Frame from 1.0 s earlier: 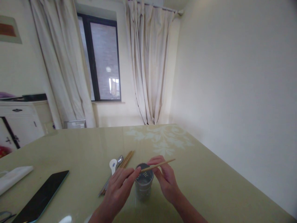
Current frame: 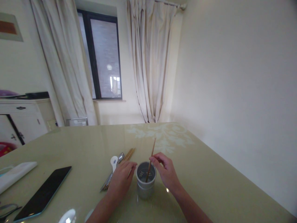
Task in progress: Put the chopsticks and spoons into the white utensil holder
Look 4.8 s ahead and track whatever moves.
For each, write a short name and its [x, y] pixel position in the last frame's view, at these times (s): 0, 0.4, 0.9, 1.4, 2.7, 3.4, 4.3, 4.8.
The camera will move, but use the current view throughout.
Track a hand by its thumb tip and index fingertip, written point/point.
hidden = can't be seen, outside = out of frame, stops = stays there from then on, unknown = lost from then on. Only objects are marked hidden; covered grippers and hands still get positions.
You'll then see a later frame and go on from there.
wooden chopstick: hidden hidden [137, 162] [171, 146] hidden hidden hidden hidden
wooden chopstick: hidden hidden hidden hidden [137, 162] [175, 147] hidden hidden
wooden chopstick: hidden hidden hidden hidden hidden hidden [138, 160] [146, 160]
left hand: [132, 168]/[136, 168] [122, 168]/[123, 169] [131, 167]/[132, 171] [125, 166]/[130, 165] [131, 167]/[133, 169] [120, 166]/[124, 163] [134, 164]/[136, 164] [140, 170]/[145, 167]
right hand: [151, 157]/[150, 162] [150, 157]/[148, 164] [152, 154]/[146, 162] [174, 145]/[171, 147] [154, 153]/[150, 162] [179, 142]/[176, 143] [153, 154]/[150, 163] [148, 158]/[148, 163]

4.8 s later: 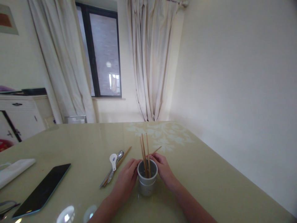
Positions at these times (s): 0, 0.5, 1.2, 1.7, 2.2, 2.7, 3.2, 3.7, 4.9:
wooden chopstick: [146, 157] [176, 145] [153, 156] [152, 155] [152, 155] hidden hidden hidden hidden
wooden chopstick: hidden hidden hidden hidden [125, 163] [137, 159] [160, 152] [163, 154] hidden
wooden chopstick: hidden hidden hidden hidden hidden [115, 167] [115, 167] [115, 167] [144, 162]
left hand: [140, 168]/[145, 164] [139, 164]/[143, 166] [122, 163]/[126, 160] [118, 164]/[117, 163] [122, 166]/[121, 167] [133, 162]/[135, 163] [134, 164]/[138, 163] [117, 163]/[116, 161] [140, 168]/[144, 167]
right hand: [148, 155]/[147, 161] [183, 140]/[179, 140] [152, 155]/[150, 157] [151, 156]/[150, 161] [153, 155]/[152, 161] [155, 153]/[155, 162] [163, 146]/[160, 151] [163, 148]/[158, 145] [151, 154]/[148, 162]

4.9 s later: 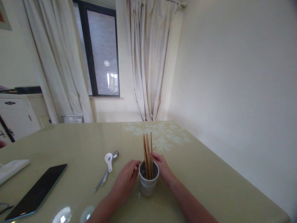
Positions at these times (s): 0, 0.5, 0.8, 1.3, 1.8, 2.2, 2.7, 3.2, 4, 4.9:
wooden chopstick: [142, 162] [181, 145] [163, 154] [154, 155] [154, 154] [154, 154] [154, 154] [154, 154] hidden hidden
white ceramic spoon: [109, 160] [109, 160] [109, 160] [110, 160] [113, 161] [141, 155] [152, 170] stops
metal spoon: [115, 155] [115, 155] [115, 155] [115, 155] [115, 155] [115, 155] [119, 157] [121, 158] [159, 151] [143, 155]
metal spoon: hidden hidden hidden hidden hidden hidden hidden hidden [106, 180] [125, 157]
left hand: [138, 167]/[142, 166] [132, 159]/[135, 158] [109, 156]/[105, 155] [106, 157]/[103, 159] [107, 152]/[105, 156] [129, 141]/[128, 140] [146, 160]/[146, 163] [114, 163]/[113, 165] [147, 156]/[147, 157] [120, 161]/[119, 166]
right hand: [149, 153]/[146, 161] [189, 139]/[185, 138] [167, 145]/[163, 141] [154, 151]/[152, 148] [156, 149]/[151, 158] [157, 148]/[151, 157] [158, 147]/[150, 154] [159, 147]/[151, 156] [165, 150]/[161, 145] [142, 151]/[143, 154]

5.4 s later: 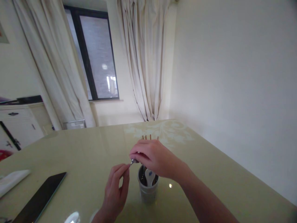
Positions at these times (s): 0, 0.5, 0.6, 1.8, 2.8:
white utensil holder: [148, 185] [148, 185] [148, 185] [147, 181] [146, 176]
metal spoon: [134, 161] [147, 146] [159, 138] [186, 134] [186, 134]
left hand: [126, 170]/[129, 164] [133, 175]/[132, 164] [139, 178]/[134, 160] [149, 182]/[141, 157] [146, 180]/[137, 154]
right hand: [132, 155]/[131, 157] [148, 144]/[145, 147] [158, 136]/[154, 140] [160, 140]/[165, 148] [141, 191]/[146, 158]

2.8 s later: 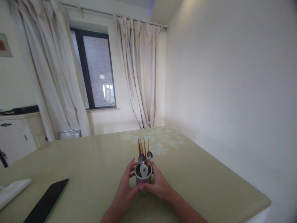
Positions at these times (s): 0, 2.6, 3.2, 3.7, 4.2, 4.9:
white utensil holder: [144, 177] [171, 151] [171, 151] [172, 152] [173, 152] [168, 153]
right hand: [140, 190]/[143, 162] [167, 152]/[174, 147] [167, 153]/[174, 147] [168, 152]/[175, 147] [168, 152]/[175, 147] [164, 155]/[170, 150]

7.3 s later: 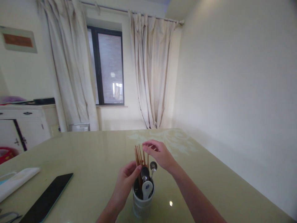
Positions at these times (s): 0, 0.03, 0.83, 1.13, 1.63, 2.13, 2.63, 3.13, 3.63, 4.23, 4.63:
white utensil holder: [144, 199] [144, 199] [144, 199] [144, 199] [144, 199] [144, 199] [144, 199] [144, 199] [144, 199] [146, 187] [146, 185]
bunch of wooden chopsticks: [141, 162] [141, 162] [140, 165] [140, 164] [141, 164] [144, 162] [143, 156] [120, 137] [123, 171] [124, 183] [127, 169]
left hand: [143, 166]/[145, 165] [143, 166]/[145, 165] [144, 169]/[146, 166] [144, 168]/[146, 169] [144, 167]/[145, 169] [150, 161]/[149, 163] [148, 151]/[150, 153] [116, 128]/[118, 129] [131, 151]/[127, 156] [129, 160]/[128, 158] [129, 178]/[130, 167]
right hand: [143, 148]/[143, 149] [140, 149]/[141, 150] [140, 153]/[145, 157] [140, 152]/[147, 158] [139, 152]/[147, 157] [143, 149]/[148, 155] [144, 140]/[143, 145] [155, 131]/[151, 129] [168, 198]/[148, 164] [143, 206]/[147, 162] [143, 199]/[146, 160]

